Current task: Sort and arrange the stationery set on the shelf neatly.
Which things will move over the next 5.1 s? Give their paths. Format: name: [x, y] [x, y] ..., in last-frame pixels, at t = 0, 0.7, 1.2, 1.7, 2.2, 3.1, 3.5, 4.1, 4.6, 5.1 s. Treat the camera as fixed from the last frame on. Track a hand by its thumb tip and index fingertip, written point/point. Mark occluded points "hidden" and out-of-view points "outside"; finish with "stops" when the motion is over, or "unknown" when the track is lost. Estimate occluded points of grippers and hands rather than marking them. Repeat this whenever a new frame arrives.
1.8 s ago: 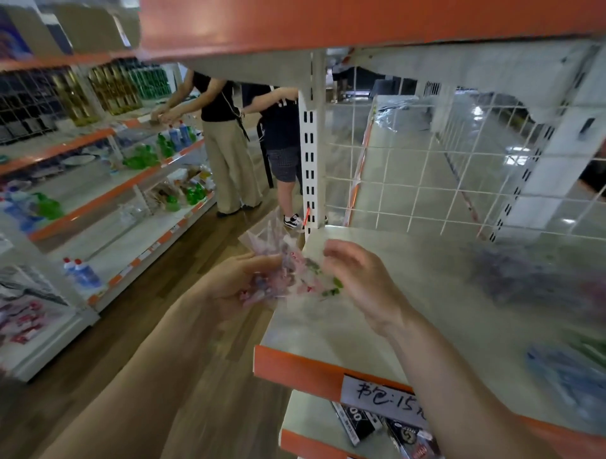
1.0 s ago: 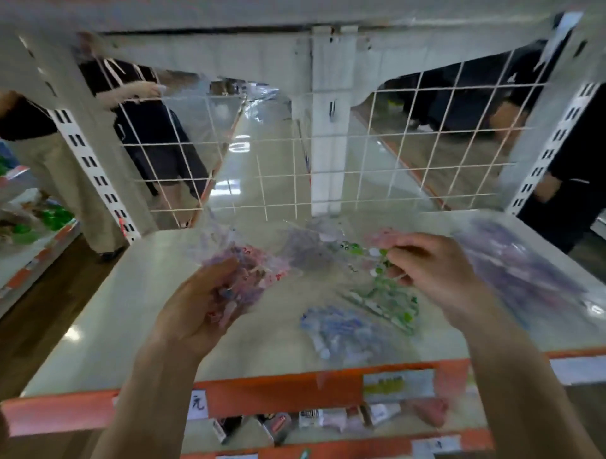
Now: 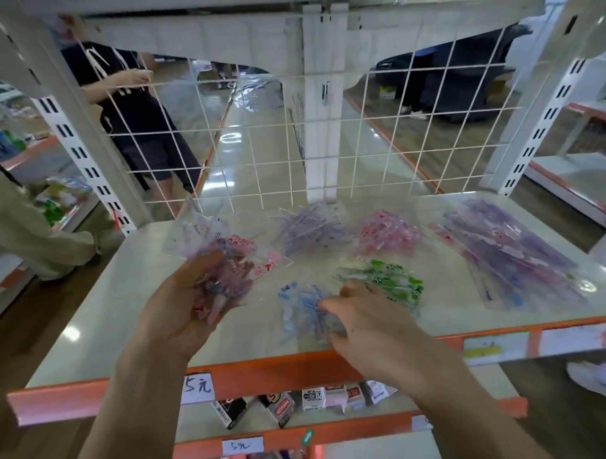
pile of blue set squares: [308, 310] [243, 330] [251, 330] stops
pile of green set squares: [388, 282] [388, 282] [312, 314] [328, 317] stops
pink patterned set square: [258, 257] [241, 255] [280, 252] [299, 233] [385, 230] hidden hidden hidden hidden hidden
bunch of pink set squares: [220, 282] [207, 281] [248, 276] [278, 275] [284, 279] [312, 225] [323, 216] [393, 242] [388, 242] hidden
blue patterned set square: hidden hidden hidden hidden [277, 255] [257, 264] [213, 270] [254, 261] [260, 271] [272, 262]
clear purple set square: hidden hidden hidden hidden hidden [232, 239] [182, 244] [230, 233] [232, 233] [239, 246]
left hand: [226, 252]/[244, 243] [212, 252]/[232, 241] [253, 248]/[268, 239] [282, 255]/[292, 246] [289, 251]/[294, 243] [257, 256]/[265, 242] [211, 259]/[220, 249] [261, 251]/[263, 243] [258, 266]/[267, 250] [255, 271]/[267, 261]
right hand: [323, 316]/[311, 293] [279, 318]/[261, 295] [311, 316]/[308, 278] [322, 236]/[320, 231] [407, 215]/[406, 213] [357, 215]/[361, 207] [372, 207]/[374, 199] [433, 234]/[437, 218] [407, 214]/[405, 203] [287, 235]/[285, 237]

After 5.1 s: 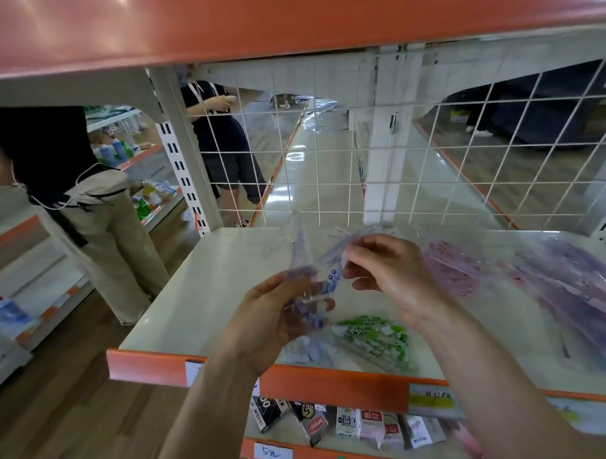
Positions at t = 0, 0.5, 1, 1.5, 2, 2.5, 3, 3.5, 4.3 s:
blue patterned set square: [327, 276] [304, 306] hidden hidden hidden hidden hidden hidden hidden
clear purple set square: [299, 257] [210, 256] [300, 256] [358, 252] hidden hidden hidden hidden hidden
bundle of purple and pink rulers: [566, 289] [566, 289] [566, 289] [566, 289] [566, 289] outside outside outside outside
left hand: [311, 282]/[322, 275] [232, 274]/[244, 267] [298, 282]/[305, 285] [269, 274]/[283, 269] [386, 287]/[403, 280] [599, 311]/[579, 291] outside outside [509, 259]/[477, 238]
right hand: [343, 253]/[341, 255] [332, 278]/[334, 264] [293, 263]/[289, 250] [370, 225]/[370, 239] [483, 316]/[480, 326] outside outside outside outside

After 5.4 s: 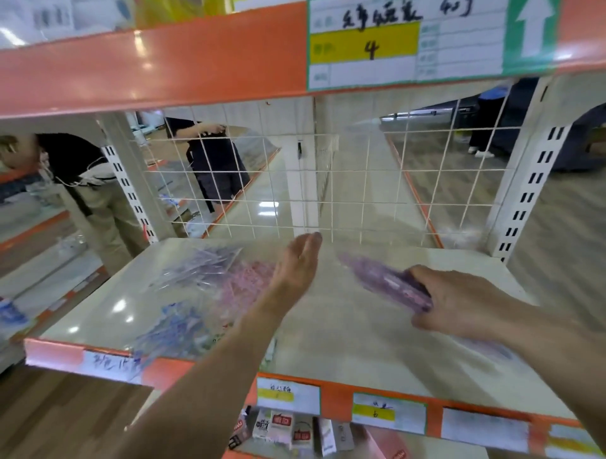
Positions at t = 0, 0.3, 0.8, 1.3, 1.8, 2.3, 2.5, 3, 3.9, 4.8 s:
pile of pink set squares: [246, 286] [246, 286] [246, 286] [246, 286] [260, 288] [256, 284] stops
pile of purple set squares: [201, 268] [201, 268] [184, 261] [219, 266] [194, 265] stops
bundle of purple and pink rulers: [407, 293] [399, 316] [403, 319] [409, 319] [408, 304] [403, 322] [388, 329] [394, 270] [366, 265] [368, 277]
left hand: [324, 233]/[325, 238] [360, 258]/[369, 274] [233, 258]/[234, 250] [208, 274]/[227, 247] [256, 258]/[269, 239] [379, 297]/[377, 281] [370, 286]/[363, 268] [394, 325]/[383, 273] [390, 323]/[373, 278] [392, 315]/[380, 296]
right hand: [411, 313]/[402, 286] [395, 328]/[387, 288] [412, 339]/[400, 311] [410, 343]/[400, 317] [397, 321]/[406, 312] [376, 340]/[379, 314] [374, 342]/[379, 322] [354, 279]/[353, 274] [339, 279]/[346, 270] [339, 248]/[352, 191]

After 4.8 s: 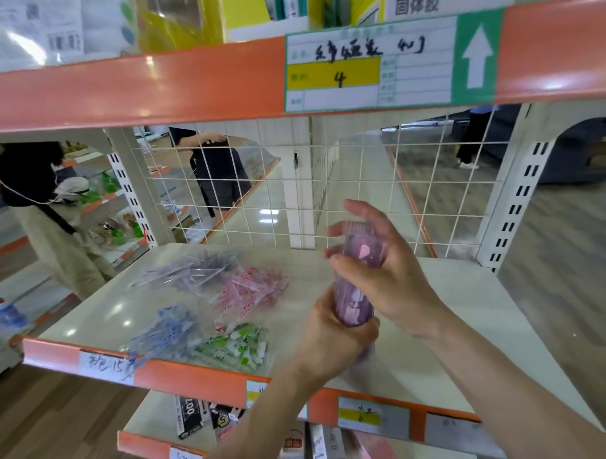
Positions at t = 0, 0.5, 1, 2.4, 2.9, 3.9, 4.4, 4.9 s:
bundle of purple and pink rulers: [358, 284] [371, 277] [389, 290] [397, 302] [391, 301] stops
clear ruler with blue markings: hidden hidden hidden [477, 317] [541, 324] [577, 317] stops
pink patterned ruler: hidden hidden hidden [429, 308] [431, 307] [432, 311] [457, 326] [461, 309]
left hand: [379, 322]/[368, 302] [393, 323]/[382, 303] [415, 299]/[424, 322] [426, 322]/[434, 311] [417, 320]/[418, 321] [416, 321]/[423, 315] [415, 313]/[416, 312] [418, 314]/[418, 314]
right hand: [326, 255]/[339, 201] [346, 245]/[360, 200] [379, 255]/[375, 258] [439, 300]/[439, 287] [526, 317]/[518, 322] [426, 316]/[423, 327] [466, 331]/[467, 341] [472, 327]/[464, 319]

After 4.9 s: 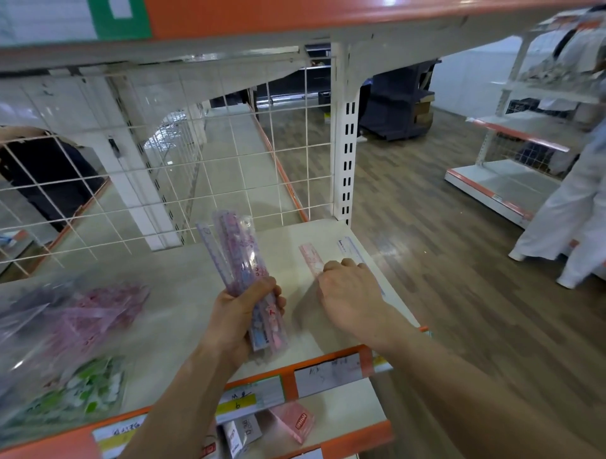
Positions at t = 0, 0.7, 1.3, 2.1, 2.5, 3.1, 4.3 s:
bundle of purple and pink rulers: [248, 282] [248, 283] [249, 283] [240, 281] stops
pink patterned ruler: [315, 265] [326, 275] [327, 261] hidden hidden [334, 290] [334, 290]
pink patterned ruler: hidden [266, 311] [272, 310] [271, 289] [275, 268] [322, 251] [333, 289]
left hand: [277, 283]/[276, 283] [275, 284]/[275, 283] [277, 285]/[277, 282] [272, 277]/[279, 271] [278, 285]/[283, 276] [265, 278]/[269, 275] [268, 276]/[272, 272]
right hand: [328, 277]/[324, 272] [331, 265]/[333, 258] [336, 281]/[329, 277] [279, 256]/[278, 244] [287, 240]/[285, 236] [325, 229]/[320, 232] [286, 264]/[281, 267]

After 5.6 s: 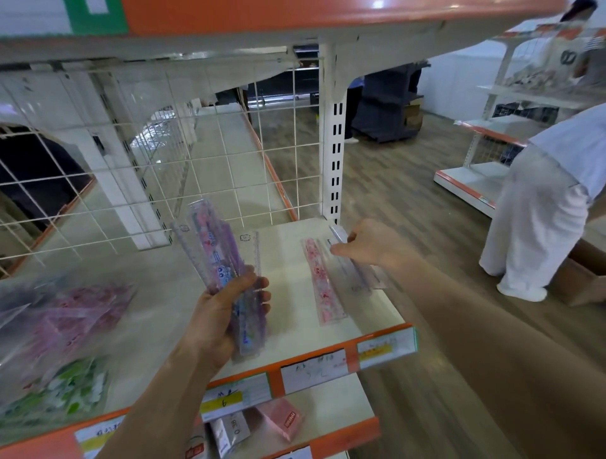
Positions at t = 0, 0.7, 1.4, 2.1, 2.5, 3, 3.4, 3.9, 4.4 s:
clear ruler with blue markings: [355, 257] [351, 271] [350, 270] [348, 269] [348, 269] [348, 269] [348, 269] hidden hidden
clear ruler with blue markings: [251, 274] [248, 274] [252, 273] [333, 261] [367, 249] [364, 247] [359, 258] [352, 270] [334, 247]
right hand: [336, 248]/[362, 247] [337, 254]/[355, 253] [266, 246]/[277, 261] [336, 243]/[334, 253] [351, 232]/[354, 233] [347, 223]/[356, 236] [340, 244]/[360, 242] [332, 246]/[349, 258] [246, 244]/[266, 261]

